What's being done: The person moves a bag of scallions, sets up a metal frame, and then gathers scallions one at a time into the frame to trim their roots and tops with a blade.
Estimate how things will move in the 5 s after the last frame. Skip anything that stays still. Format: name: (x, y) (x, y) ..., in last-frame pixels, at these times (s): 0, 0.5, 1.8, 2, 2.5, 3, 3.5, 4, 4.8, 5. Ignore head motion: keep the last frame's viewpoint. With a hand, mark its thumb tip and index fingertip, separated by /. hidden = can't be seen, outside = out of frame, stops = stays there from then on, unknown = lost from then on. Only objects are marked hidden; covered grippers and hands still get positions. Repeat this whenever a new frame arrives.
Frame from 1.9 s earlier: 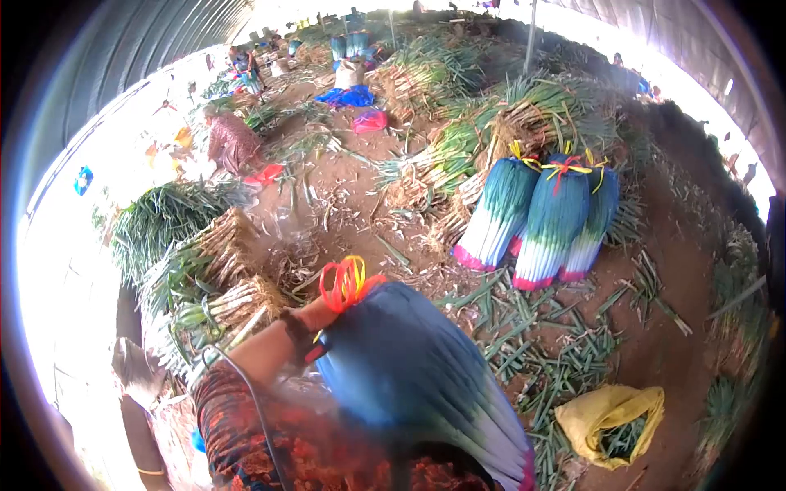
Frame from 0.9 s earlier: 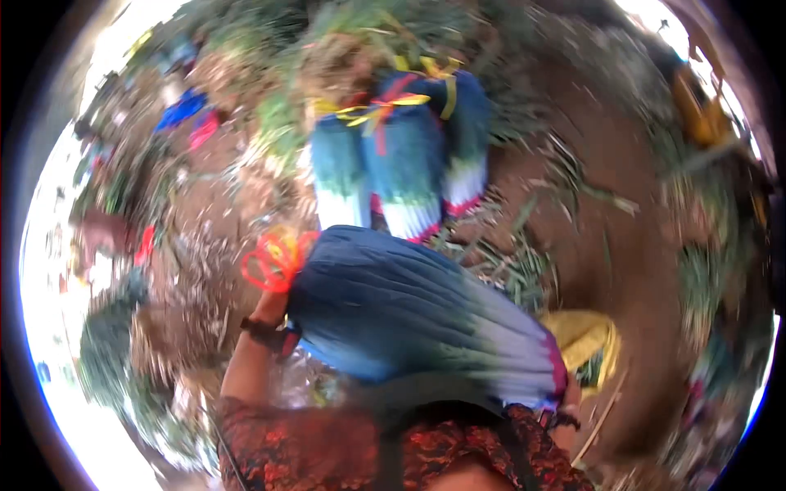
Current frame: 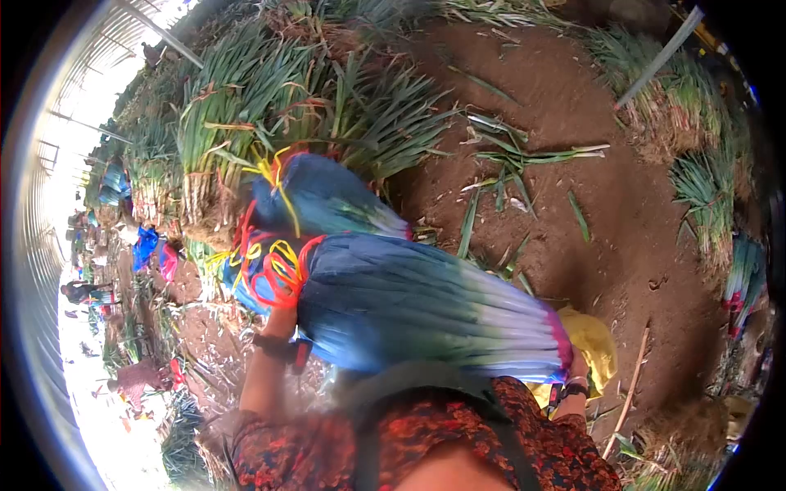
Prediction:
blue mesh bag of scallions: (424, 307) (461, 190) (371, 140) (380, 139) (369, 132) (372, 137) (370, 145) (377, 146) stops
left hand: (295, 277)/(300, 264) (360, 100)/(366, 96) (322, 60)/(322, 67) (362, 115)/(356, 119) (349, 103)/(344, 108) (341, 110)/(337, 113) (348, 121)/(339, 127) (335, 226)/(335, 227) (472, 369)/(476, 371) (492, 411)/(498, 409)
right hand: (574, 343)/(566, 346) (608, 276)/(596, 280) (474, 147)/(469, 158) (438, 154)/(439, 156) (434, 139)/(437, 146) (503, 152)/(505, 160) (511, 175)/(518, 180) (515, 144)/(515, 140) (406, 205)/(406, 203) (406, 261)/(408, 255)

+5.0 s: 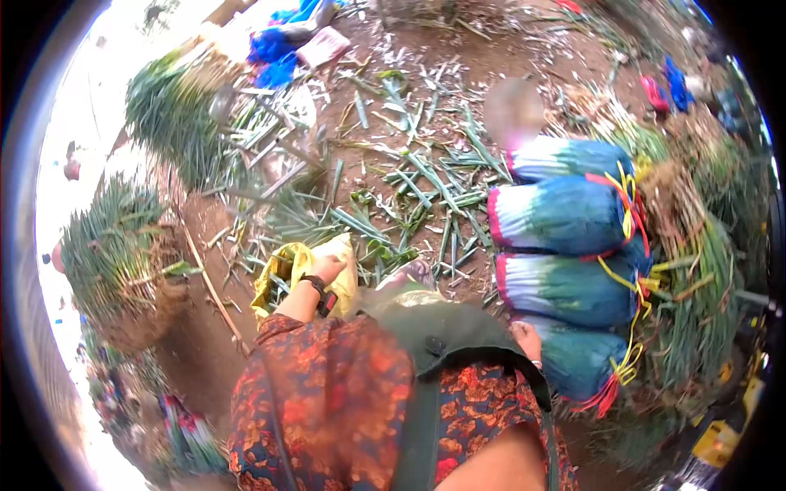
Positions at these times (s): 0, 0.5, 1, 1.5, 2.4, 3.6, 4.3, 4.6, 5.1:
bunch of empty blue mesh bags: (273, 58) (273, 58) (273, 58) (273, 58) (273, 58) (273, 58) (266, 33) (272, 40) (272, 40)
left hand: (345, 263)/(339, 265) (323, 233)/(323, 239) (315, 208)/(316, 217) (248, 126)/(250, 134) (235, 96)/(237, 102) (213, 83)/(216, 87) (227, 46)/(229, 48) (250, 58)/(252, 59) (265, 60)/(268, 59)
right hand: (514, 325)/(514, 326) (504, 225)/(509, 230) (435, 38)/(441, 40) (373, 17)/(380, 20) outside outside (254, 14)/(258, 14) (265, 51)/(267, 52) (301, 54)/(304, 57)

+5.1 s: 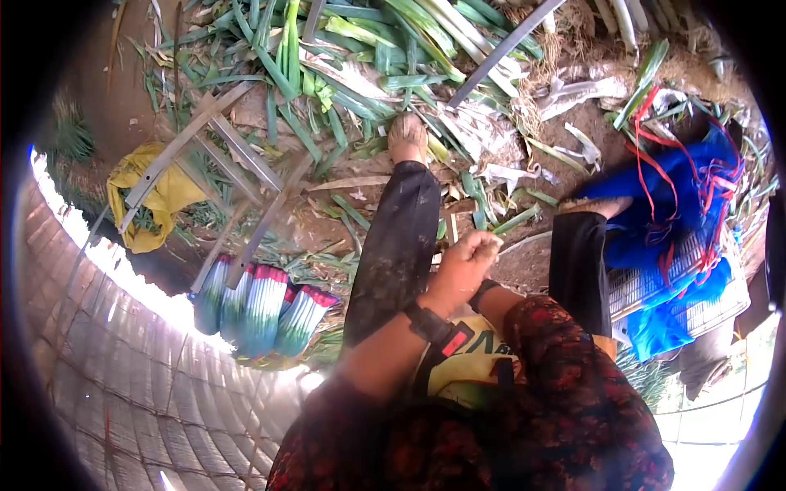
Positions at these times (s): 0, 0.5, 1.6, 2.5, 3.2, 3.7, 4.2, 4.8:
metal frame: (289, 104) (289, 104) (283, 192) (275, 167) (280, 139) (278, 140) (257, 165) (253, 144)
left hand: (494, 247)/(499, 245) (502, 205)/(512, 199) (243, 369)/(231, 339) (321, 200)/(339, 190) (331, 177)/(347, 174) (322, 177)/(335, 172) (281, 216)/(279, 221) (252, 234)/(243, 225)
right hand: (448, 281)/(451, 268) (551, 185)/(548, 159) (690, 175)/(681, 175) (537, 132)/(542, 126) (512, 125)/(524, 120) (481, 115)/(488, 111) (392, 146)/(406, 126) (293, 7)/(277, 1)

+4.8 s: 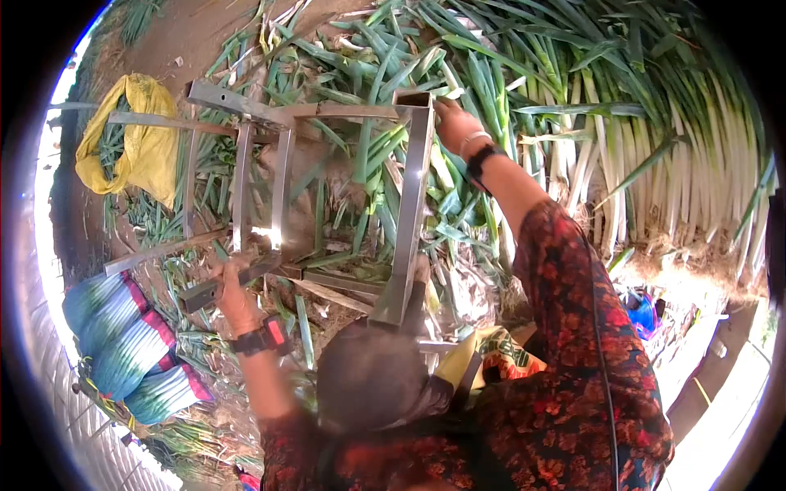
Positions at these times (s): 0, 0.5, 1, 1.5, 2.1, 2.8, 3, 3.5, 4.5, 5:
metal frame: (295, 190) (302, 191) (299, 202) (298, 202) (298, 202) (298, 202) (298, 202) (298, 202) (278, 225) (261, 268)
broken leafy scallion top: hidden (523, 103) (675, 226) outside outside (77, 326) hidden hidden hidden hidden
long scallion: hidden hidden hidden hidden (527, 213) (527, 213) (527, 213) (527, 213) (622, 76) (533, 145)
left hand: (236, 274)/(237, 257) (240, 257)/(230, 248) (246, 266)/(255, 262) unknown
right hand: (444, 118)/(435, 101) (566, 167)/(563, 166) (707, 289)/(714, 272) (651, 444)/(669, 433) (662, 480)/(665, 486) (735, 365)/(743, 354) (747, 321)/(752, 311) (533, 225)/(536, 221) (585, 184)/(588, 177) (481, 254)/(480, 236)

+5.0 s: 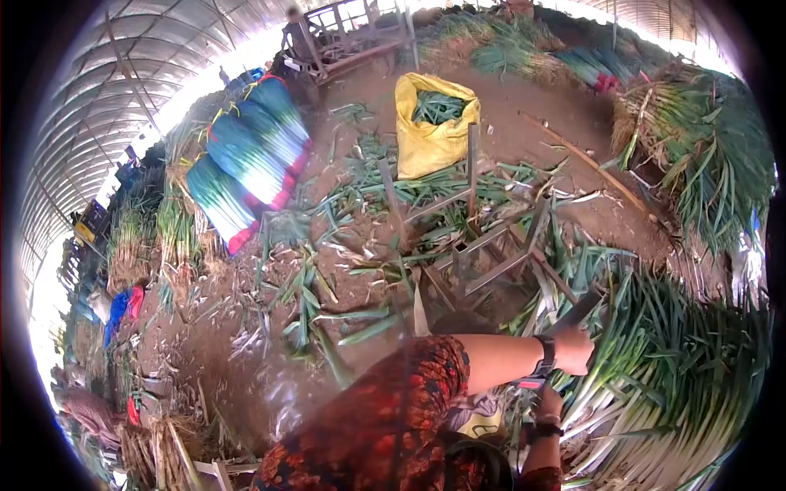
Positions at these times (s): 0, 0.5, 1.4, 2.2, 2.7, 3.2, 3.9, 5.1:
metal frame: (497, 273) (499, 273) (512, 285) (520, 291) (510, 290) stops
long scallion: hidden hidden hidden hidden hidden (701, 432) (662, 408) (566, 295)
long scallion: hidden hidden hidden hidden hidden (699, 419) (652, 393) (647, 390)
left hand: (579, 365)/(576, 354) (590, 367)/(585, 353) (498, 266)/(492, 264) (508, 271)/(510, 276) (613, 317)/(615, 280) (629, 412)/(629, 408) (622, 416)/(617, 411) (553, 169)/(561, 177)
right hand: (531, 392)/(538, 386) (516, 366)/(512, 365) (558, 360)/(536, 353) (582, 361)/(557, 366) (679, 474)/(682, 470) (645, 464)/(644, 473) (584, 436)/(583, 438) (563, 448)/(572, 440)

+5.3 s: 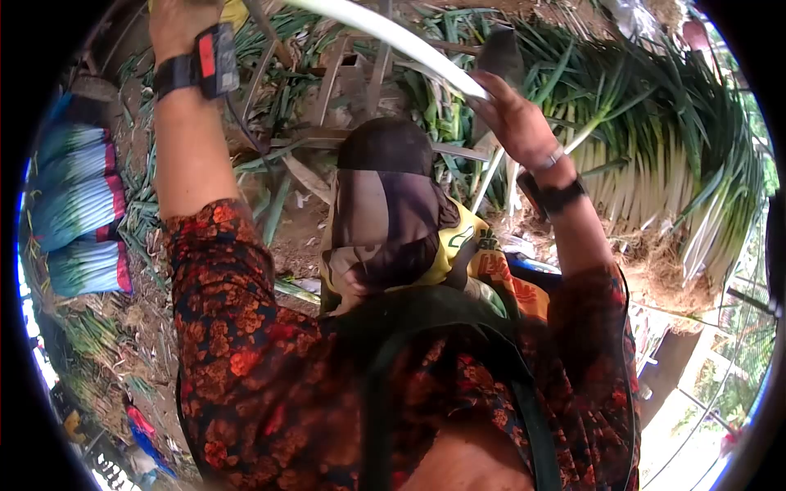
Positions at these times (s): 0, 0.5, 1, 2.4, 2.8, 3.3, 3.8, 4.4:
long scallion: (332, 10) (273, 42) (327, 119) (383, 122) (373, 119) (364, 117) (366, 126) (366, 126)
long scallion: (587, 129) (587, 129) (587, 129) (591, 125) (593, 124) (515, 24) (387, 76) (399, 100)
left hand: outside (194, 50)/(209, 46) (291, 112)/(296, 116) (354, 119)/(353, 113) (350, 120)/(353, 114) (347, 120)/(346, 118) (348, 120)/(350, 115) (351, 112)/(354, 106)
right hand: (475, 105)/(474, 80) (443, 66)/(446, 51) (455, 125)/(456, 126) (555, 155)/(556, 157) (563, 151)/(561, 154) (514, 72)/(523, 52) (387, 106)/(388, 98) (423, 124)/(426, 110)

